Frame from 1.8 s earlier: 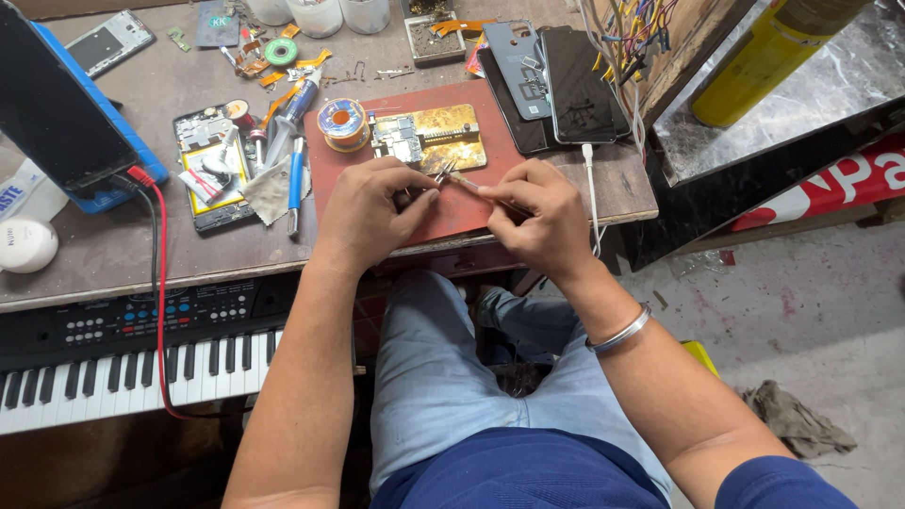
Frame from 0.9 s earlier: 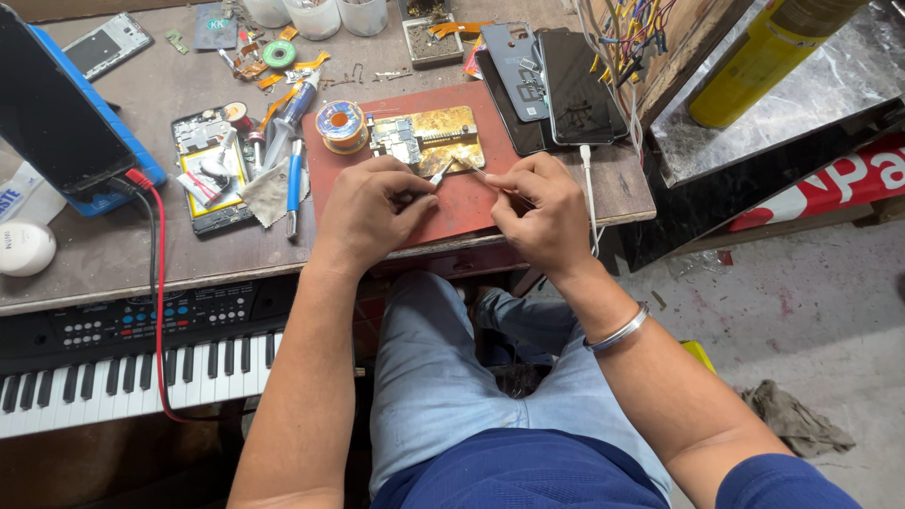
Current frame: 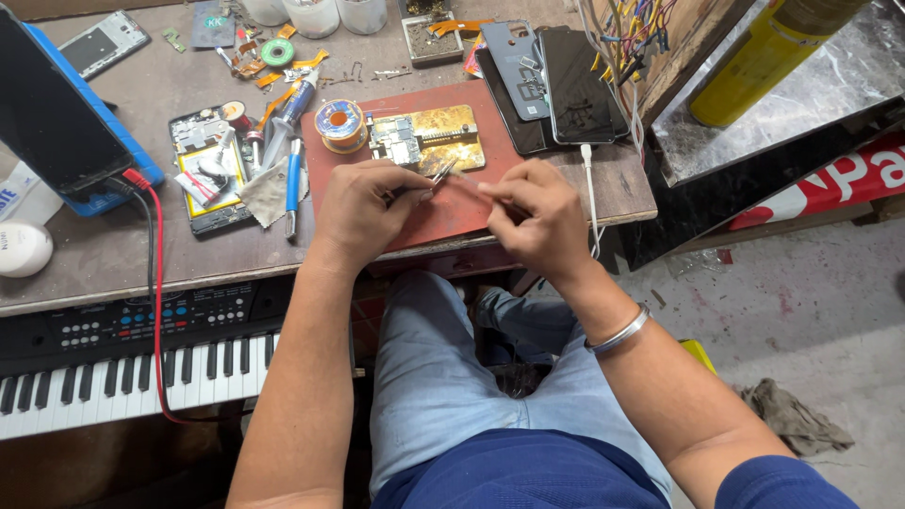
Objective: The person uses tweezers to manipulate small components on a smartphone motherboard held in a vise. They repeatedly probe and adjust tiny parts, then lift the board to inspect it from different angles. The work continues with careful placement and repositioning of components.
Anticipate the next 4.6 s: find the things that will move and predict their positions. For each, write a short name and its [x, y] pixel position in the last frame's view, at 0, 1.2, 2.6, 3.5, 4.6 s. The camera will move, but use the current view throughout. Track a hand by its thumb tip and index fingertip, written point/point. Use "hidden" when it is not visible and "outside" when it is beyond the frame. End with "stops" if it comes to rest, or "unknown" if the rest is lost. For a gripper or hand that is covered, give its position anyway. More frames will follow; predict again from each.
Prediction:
metal tweezers: [423, 191] [426, 199] [368, 200] [448, 215] [564, 180]
small cleaning brush: [481, 192] [513, 163] [501, 155] [506, 140] [506, 140]
left hand: [423, 195]/[430, 182] [437, 203]/[430, 188] [362, 147]/[361, 126] [384, 207]/[383, 203] [420, 113]/[410, 103]
right hand: [497, 205]/[487, 186] [519, 179]/[520, 159] [502, 169]/[506, 159] [495, 230]/[481, 209] [518, 192]/[508, 181]

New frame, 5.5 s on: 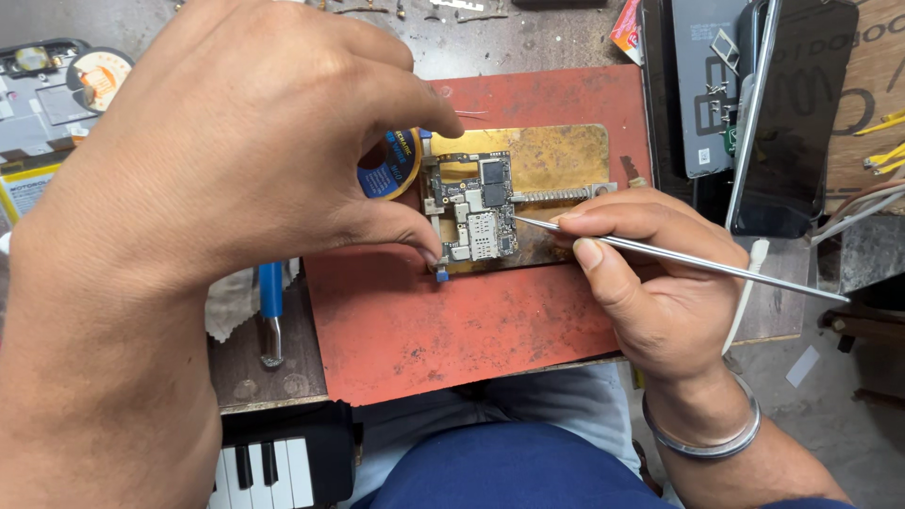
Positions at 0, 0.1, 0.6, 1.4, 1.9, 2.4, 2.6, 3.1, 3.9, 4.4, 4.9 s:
left hand: [421, 261]/[428, 127] [418, 262]/[429, 131] [425, 245]/[410, 144] [423, 245]/[408, 145] [424, 243]/[406, 147] [425, 252]/[404, 151] [426, 252]/[408, 155] [420, 250]/[406, 153] [420, 248]/[410, 154] stops

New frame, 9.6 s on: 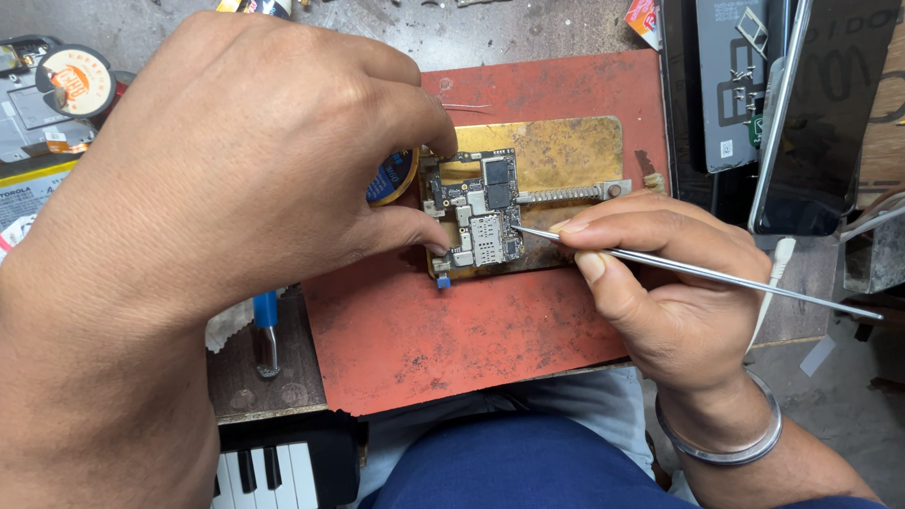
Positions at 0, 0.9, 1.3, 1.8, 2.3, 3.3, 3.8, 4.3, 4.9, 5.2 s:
metal tweezers: [697, 271] [702, 266] [708, 265] [705, 265] [704, 266] [701, 256] [712, 226] [681, 187] [658, 176] [641, 183]
left hand: [423, 246]/[411, 143] [423, 245]/[415, 148] [423, 244]/[415, 150] [423, 244]/[419, 151] [425, 248]/[413, 138] [427, 236]/[420, 129] [436, 215]/[446, 102] [459, 226]/[448, 97] [456, 222]/[447, 98] [455, 230]/[451, 96]
right hand: [583, 254]/[580, 231] [585, 246]/[580, 227] [590, 247]/[586, 227] [585, 247]/[584, 227] [584, 248]/[583, 229] [611, 230]/[608, 207] [670, 192]/[657, 160] [599, 149]/[636, 131] [588, 142]/[628, 125] [591, 147]/[606, 137]

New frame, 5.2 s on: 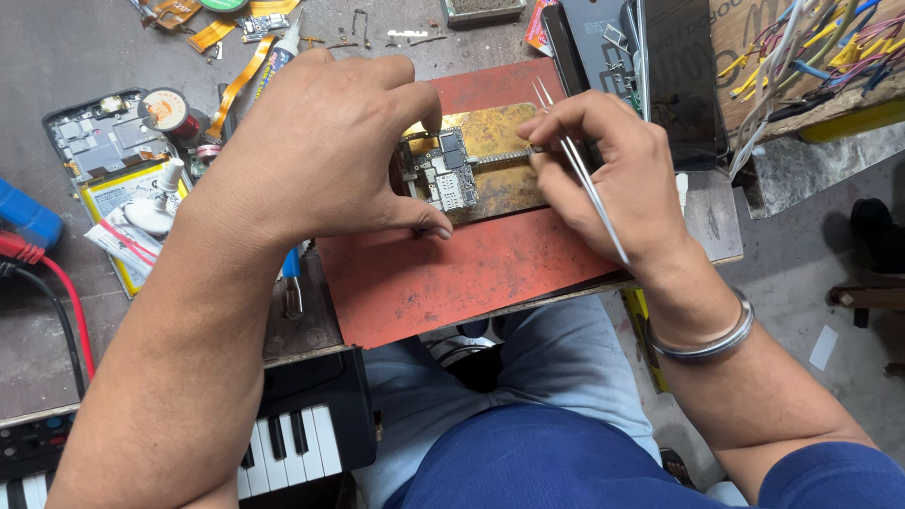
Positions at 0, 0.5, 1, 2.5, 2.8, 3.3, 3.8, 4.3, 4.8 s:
metal tweezers: [583, 173] [534, 183] [540, 181] [557, 263] [547, 217] [490, 184] [479, 178] [479, 183] [488, 192]
smartphone motherboard: [445, 171] [446, 171] [450, 167] [472, 155] [474, 151] [455, 203] [460, 188] [458, 197] [453, 190]
left hand: [438, 233]/[420, 125] [440, 223]/[416, 126] [448, 215]/[421, 120] [429, 205]/[456, 107] [419, 184]/[453, 93] [393, 195]/[438, 113] [409, 155]/[376, 119] [433, 191]/[395, 139] [427, 196]/[398, 159]
right hand: [538, 152]/[546, 140] [484, 172]/[494, 157] [494, 166]/[500, 153] [513, 229]/[535, 230] [503, 193]/[525, 184] [440, 141]/[464, 114] [422, 130]/[457, 92] [431, 134]/[458, 113] [454, 143]/[470, 138]

